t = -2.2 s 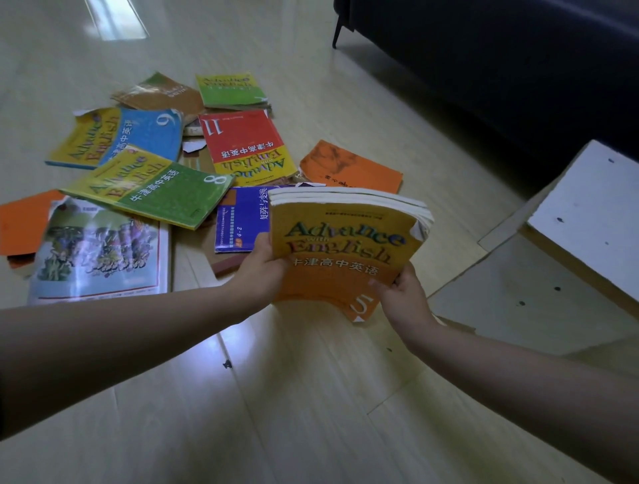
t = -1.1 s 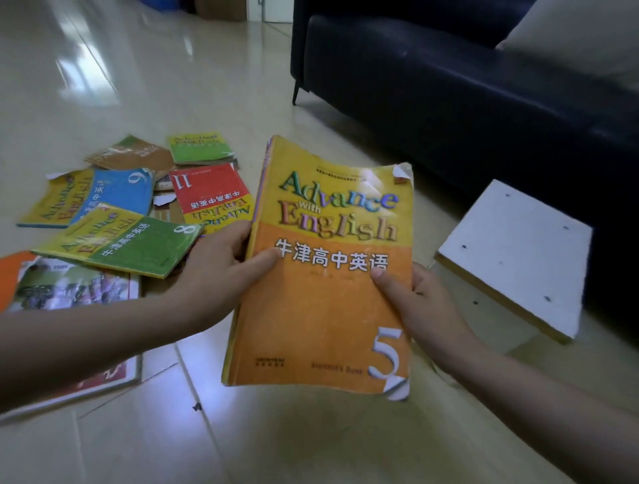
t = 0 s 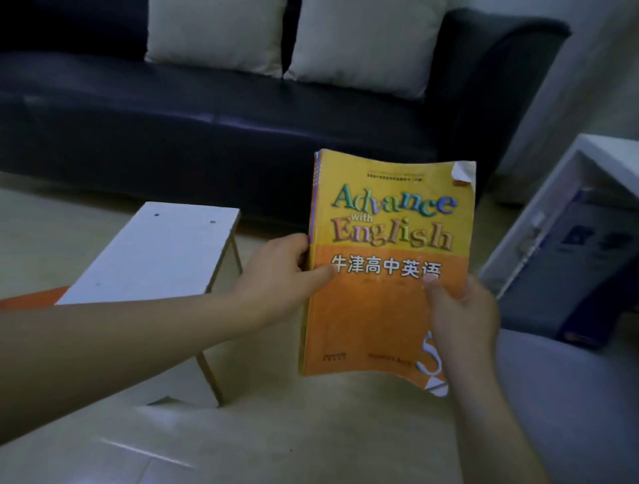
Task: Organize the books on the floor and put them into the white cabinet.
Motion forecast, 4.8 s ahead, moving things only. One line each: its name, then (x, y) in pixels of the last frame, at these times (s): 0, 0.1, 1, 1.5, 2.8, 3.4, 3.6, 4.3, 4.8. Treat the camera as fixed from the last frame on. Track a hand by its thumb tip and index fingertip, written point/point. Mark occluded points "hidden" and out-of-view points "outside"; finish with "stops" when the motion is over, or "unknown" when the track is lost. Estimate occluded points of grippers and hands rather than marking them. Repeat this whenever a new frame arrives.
stack of English textbooks with orange no. 5 cover: (385, 269) (405, 281) (569, 328) (584, 352) (610, 292) (600, 289) (597, 287) (584, 283) (562, 272)
left hand: (338, 262)/(331, 253) (357, 273)/(350, 267) (492, 320)/(491, 313) (499, 348)/(503, 326) (528, 291)/(523, 284) (524, 291)/(520, 283) (525, 291)/(518, 283) (507, 300)/(499, 289) (409, 283)/(406, 275)
right hand: (430, 271)/(426, 277) (450, 285)/(446, 289) (625, 359)/outside (612, 387)/outside (626, 314)/outside (616, 312)/outside (612, 301)/outside (562, 335)/(594, 348) (449, 271)/(458, 257)

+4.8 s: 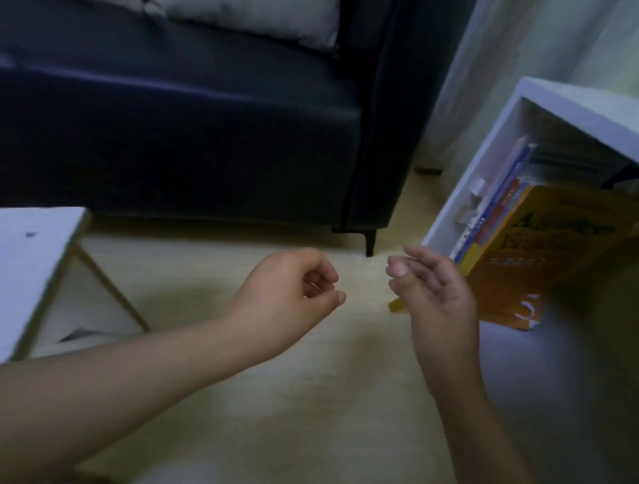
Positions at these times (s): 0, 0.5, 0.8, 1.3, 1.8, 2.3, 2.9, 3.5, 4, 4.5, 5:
left hand: (345, 291)/(340, 280) outside outside unknown
right hand: (394, 266)/(402, 245) (6, 322)/outside unknown

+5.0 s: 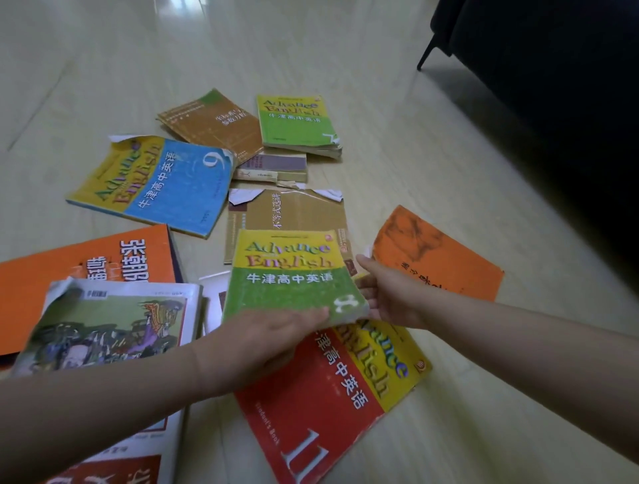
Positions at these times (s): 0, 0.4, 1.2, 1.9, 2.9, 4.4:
dark green and yellow English textbook no. 8: (290, 279) (310, 297) (343, 369) (351, 368) stops
light green and yellow English textbook no. 7: (297, 123) (297, 123) (297, 123) (297, 123) (297, 123) (304, 144)
light blue and yellow English textbook no. 9: (155, 184) (155, 184) (155, 184) (155, 184) (155, 184) (167, 169)
left hand: (298, 338)/(326, 311) (290, 359)/(309, 328) (310, 336)/(309, 308) (213, 286)/(212, 268) (232, 210)/(186, 184) (205, 185)/(201, 187)
right hand: (350, 257)/(341, 289) (353, 288)/(346, 283) (393, 381)/(403, 415) (298, 272)/(303, 279) (296, 176)/(299, 165) (330, 186)/(338, 189)

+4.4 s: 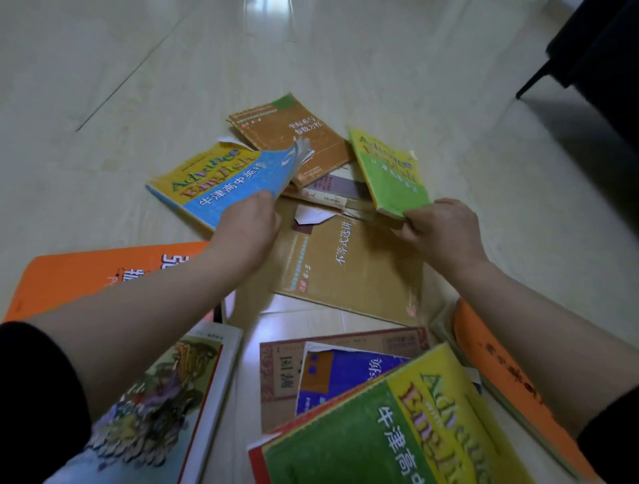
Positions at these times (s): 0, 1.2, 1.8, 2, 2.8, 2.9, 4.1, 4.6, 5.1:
red and yellow English textbook no. 11: (262, 459) (262, 459) (262, 459) (262, 459) (262, 459) (262, 459) (262, 459) (262, 459) outside
light green and yellow English textbook no. 7: (389, 175) (386, 339) (384, 328) (408, 346) outside outside hidden hidden (435, 439)
light blue and yellow English textbook no. 9: (230, 183) (246, 295) (251, 289) (256, 283) (399, 459) outside outside outside outside
left hand: (268, 207)/(263, 208) (239, 344)/(214, 306) (228, 324)/(222, 310) (226, 320)/(224, 301) (308, 442)/(329, 408) (317, 457)/(341, 426) (378, 412)/(356, 416) (400, 416)/(363, 401) outside
right hand: (412, 231)/(423, 237) (430, 351)/(448, 331) (439, 322)/(443, 318) (476, 375)/(479, 366) outside outside outside outside outside

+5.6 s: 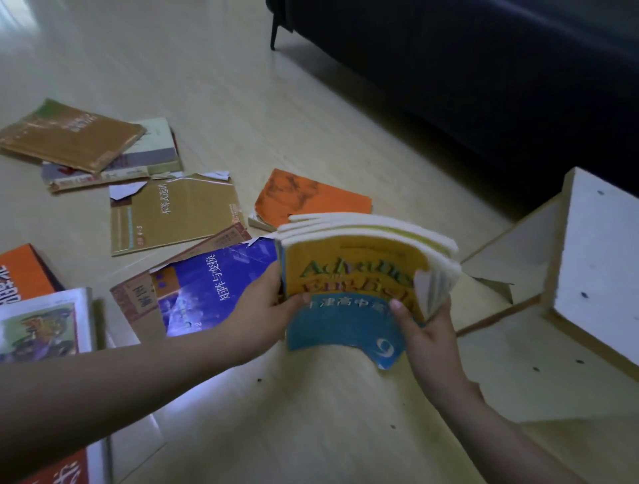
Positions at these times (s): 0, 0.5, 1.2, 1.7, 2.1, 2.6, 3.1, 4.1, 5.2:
red and yellow English textbook no. 11: (369, 219) (385, 230) (383, 230) (382, 230) (381, 231) hidden hidden hidden hidden
dark green and yellow English textbook no. 8: (367, 226) (384, 238) (382, 238) (380, 237) (378, 238) hidden hidden hidden hidden
light green and yellow English textbook no. 7: (364, 232) (383, 245) (381, 245) (378, 244) (376, 245) hidden hidden outside outside
light blue and yellow English textbook no. 9: (354, 299) (372, 306) (371, 304) (369, 302) (364, 305) (415, 295) outside outside outside
left hand: (312, 290)/(312, 266) (336, 282)/(326, 255) (325, 291)/(318, 269) (324, 292)/(315, 268) (316, 304)/(319, 277) (355, 265)/(354, 232) (606, 200)/(598, 169) outside outside
right hand: (392, 300)/(405, 277) (445, 287)/(427, 274) (406, 322)/(406, 299) (398, 331)/(407, 304) (391, 320)/(393, 308) (471, 284)/(470, 280) outside outside unknown

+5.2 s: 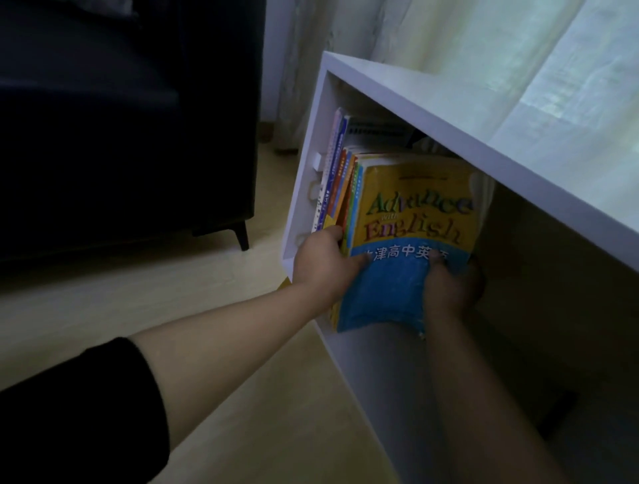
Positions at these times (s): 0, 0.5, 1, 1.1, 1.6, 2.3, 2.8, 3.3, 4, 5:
light blue and yellow English textbook no. 9: (409, 245) (399, 239) (391, 232) (390, 231) (388, 230) (382, 230) (384, 230) (382, 226) (382, 225) (331, 247)
left hand: (371, 251)/(353, 244) (357, 238)/(341, 230) (348, 238)/(330, 233) (349, 238)/(329, 232) (338, 261)/(321, 249) (309, 282)/(296, 266) (348, 261)/(313, 227) (357, 251)/(323, 226) (355, 259)/(320, 236) outside
right hand: (434, 248)/(453, 247) (414, 247)/(434, 243) (403, 235)/(426, 230) (399, 235)/(427, 229) (374, 275)/(387, 276) (367, 287)/(380, 280) (380, 287)/(392, 288) (369, 280)/(379, 273) (365, 288)/(380, 274) (33, 274)/(44, 206)

